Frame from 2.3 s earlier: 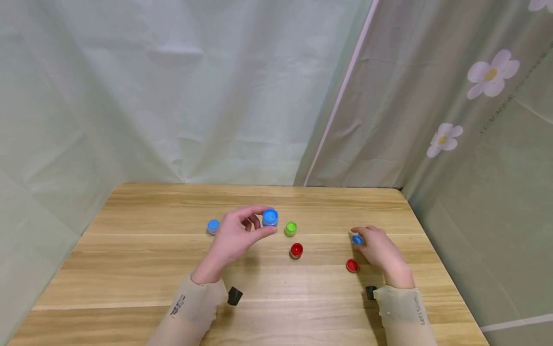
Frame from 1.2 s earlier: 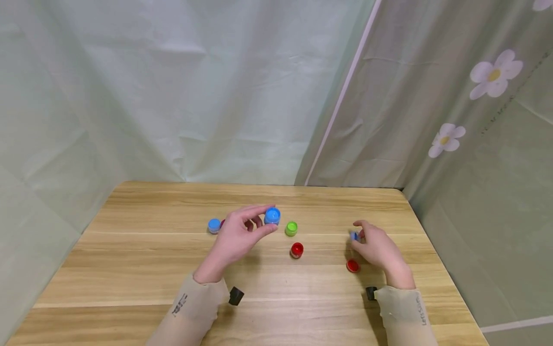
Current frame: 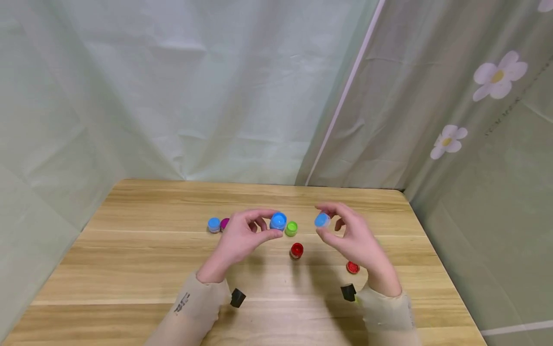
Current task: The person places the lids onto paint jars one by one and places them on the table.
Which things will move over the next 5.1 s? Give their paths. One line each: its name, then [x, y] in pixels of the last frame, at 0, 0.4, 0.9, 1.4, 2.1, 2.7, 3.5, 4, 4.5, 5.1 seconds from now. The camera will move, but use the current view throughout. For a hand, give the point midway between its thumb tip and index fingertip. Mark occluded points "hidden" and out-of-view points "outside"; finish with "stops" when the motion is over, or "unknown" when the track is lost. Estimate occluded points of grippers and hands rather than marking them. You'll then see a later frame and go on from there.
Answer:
blue paint jar: [278, 222] [280, 226] [281, 231] [282, 232] stops
blue jar lid: [322, 220] [294, 221] [288, 223] [286, 225] [287, 227] [287, 225] [287, 227] [287, 225] [286, 225] [286, 229]
left hand: [272, 225] [276, 229] [278, 232] stops
right hand: [308, 221] [279, 223] [275, 225] [272, 227] [274, 230] [281, 212] [276, 229] [279, 219] [282, 219] [276, 225]

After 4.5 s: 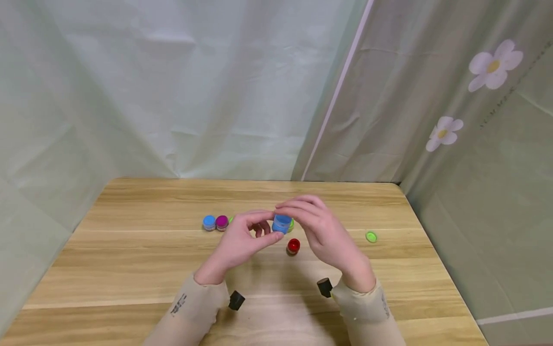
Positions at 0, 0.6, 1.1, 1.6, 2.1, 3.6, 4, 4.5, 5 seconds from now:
right hand: [278, 214] [272, 220] [271, 224] [281, 210] [272, 222] [271, 225] [270, 227] [274, 227] [269, 220]

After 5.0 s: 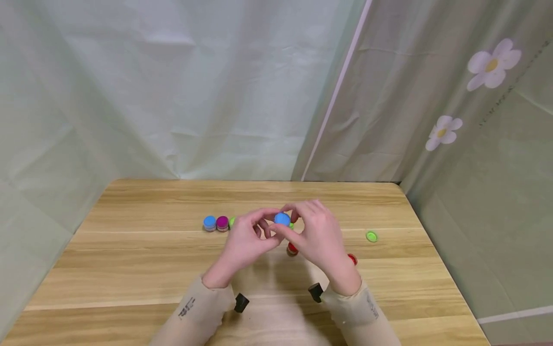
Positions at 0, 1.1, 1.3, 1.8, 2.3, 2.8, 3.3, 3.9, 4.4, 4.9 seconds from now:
blue paint jar: [281, 223] [247, 224] stops
blue jar lid: [282, 219] [248, 220] stops
red paint jar: [292, 250] [292, 250] [292, 250] [292, 250] [292, 250] [292, 250] [292, 250] [295, 245] [295, 246] [295, 230]
left hand: [275, 224] [241, 221] [241, 222] [241, 223] [252, 217] [279, 237] [287, 248] [286, 249] [287, 251] [287, 235]
right hand: [269, 220] [288, 204] [288, 205] [288, 205] [305, 205] [339, 224] [341, 261] stops

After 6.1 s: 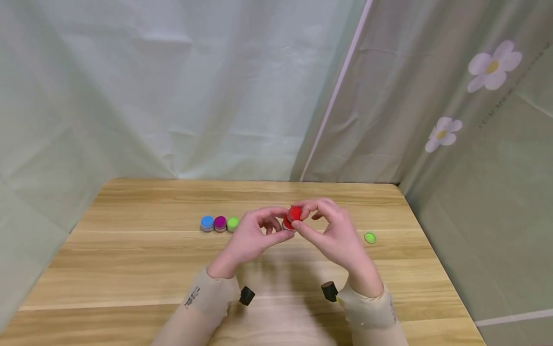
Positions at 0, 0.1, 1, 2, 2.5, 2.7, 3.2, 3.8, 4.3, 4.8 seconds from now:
red jar lid: [295, 213] [294, 213] [291, 219] [293, 228] [295, 220] stops
right hand: [288, 223] [286, 223] [280, 219] [286, 223] [282, 222] [282, 223] [280, 223] [287, 210] [285, 218] [279, 225]

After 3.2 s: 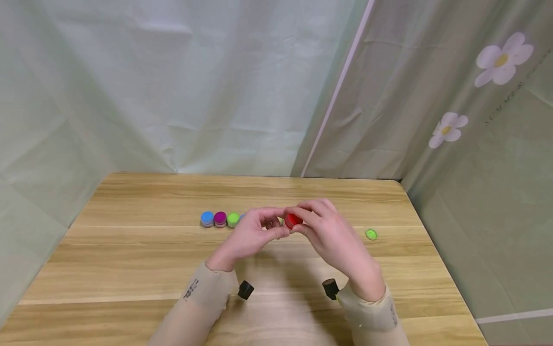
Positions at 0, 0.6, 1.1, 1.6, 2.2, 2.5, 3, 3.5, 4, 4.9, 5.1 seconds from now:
right hand: [281, 220] [288, 207] [286, 215] [280, 223] [291, 206] [285, 214] [283, 219] [287, 226] [285, 212] [284, 221] [284, 220]

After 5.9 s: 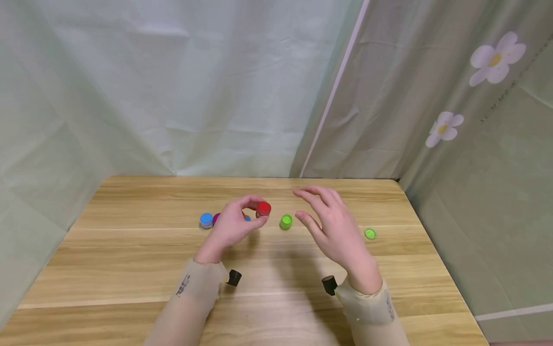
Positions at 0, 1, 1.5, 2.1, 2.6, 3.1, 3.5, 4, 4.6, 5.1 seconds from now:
red paint jar: [263, 211] [256, 223] stops
red jar lid: [264, 207] [257, 219] stops
green paint jar: [286, 222] [286, 222] [286, 222] [286, 222] [288, 220] [287, 222] [288, 218] [279, 208] stops
left hand: [258, 211] [251, 221] [255, 218] [275, 220] [279, 221] [278, 225] [280, 220] [275, 211] stops
right hand: [286, 203] [283, 211] [283, 213] [330, 210] [364, 223] [362, 225] [361, 224] [359, 228] [357, 234] [351, 223]

